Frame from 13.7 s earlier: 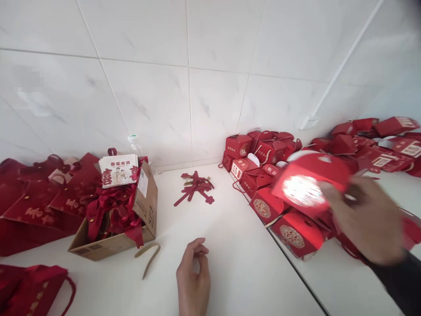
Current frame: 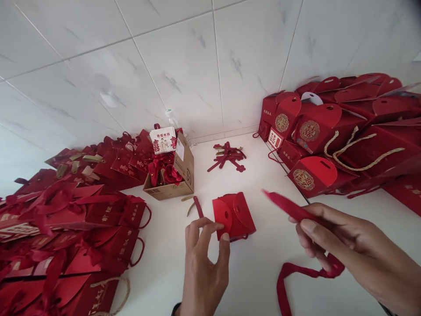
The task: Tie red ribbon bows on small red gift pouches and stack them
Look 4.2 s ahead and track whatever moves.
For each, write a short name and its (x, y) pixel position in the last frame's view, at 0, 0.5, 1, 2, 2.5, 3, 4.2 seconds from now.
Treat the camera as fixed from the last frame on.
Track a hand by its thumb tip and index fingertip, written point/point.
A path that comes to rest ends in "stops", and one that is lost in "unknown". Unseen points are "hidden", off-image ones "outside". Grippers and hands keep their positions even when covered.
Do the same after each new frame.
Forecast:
small red gift box with gold emblem: (234, 217) (234, 217) (239, 224) (239, 233) (232, 237) stops
red satin ribbon: (316, 233) (270, 256) (301, 263) (287, 268) (273, 279) (276, 292) (214, 234)
left hand: (223, 235)/(225, 229) (247, 246)/(249, 260) (231, 231)/(240, 209) (234, 227)/(239, 229) (225, 243)/(213, 222) (218, 244)/(213, 230) (183, 234)/(187, 241)
right hand: (298, 219)/(303, 243) (266, 253)/(260, 252) (264, 213)/(272, 235) (247, 213)/(246, 219) (236, 223)/(235, 234) (225, 227)/(224, 238) (236, 233)/(233, 206)

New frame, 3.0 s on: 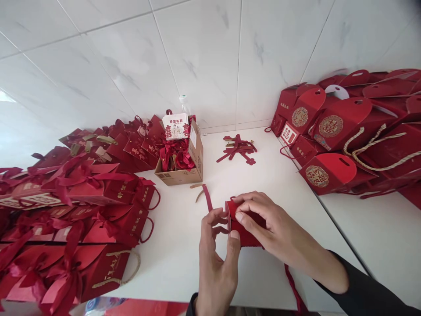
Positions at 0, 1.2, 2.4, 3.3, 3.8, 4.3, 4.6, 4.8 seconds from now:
small red gift box with gold emblem: (245, 225) (244, 222) (246, 223) (251, 225) (250, 225) (262, 245) (264, 246) (262, 248)
red satin ribbon: (288, 272) (227, 217) (263, 221) (269, 223) (267, 224) (263, 223) (268, 219) (267, 216)
left hand: (230, 227)/(224, 214) (195, 215)/(199, 221) (224, 218)/(228, 210) (224, 214)/(227, 218) (231, 214)/(232, 213) (244, 225)/(245, 224) (267, 235)/(275, 228) (272, 237)/(275, 239)
right hand: (238, 211)/(235, 221) (248, 218)/(245, 193) (276, 225)/(281, 234) (295, 219)/(280, 217) (285, 221)/(275, 209) (282, 221)/(265, 210) (279, 234)/(263, 215) (276, 249)/(254, 225)

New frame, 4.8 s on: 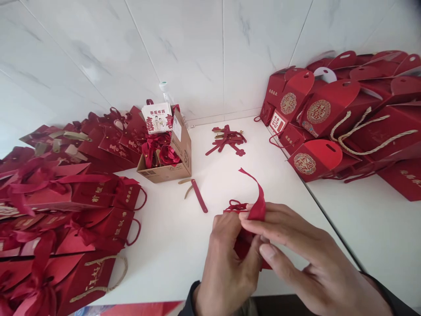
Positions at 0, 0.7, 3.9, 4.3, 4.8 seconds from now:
small red gift box with gold emblem: (251, 243) (254, 241) (246, 230) stops
red satin ribbon: (257, 209) (253, 227) (236, 215) stops
left hand: (260, 231)/(263, 233) (244, 221)/(257, 219) (181, 183)/(180, 185) (176, 184)/(178, 184) (167, 184)/(171, 181)
right hand: (264, 245)/(240, 223) (272, 222)/(261, 207) unknown

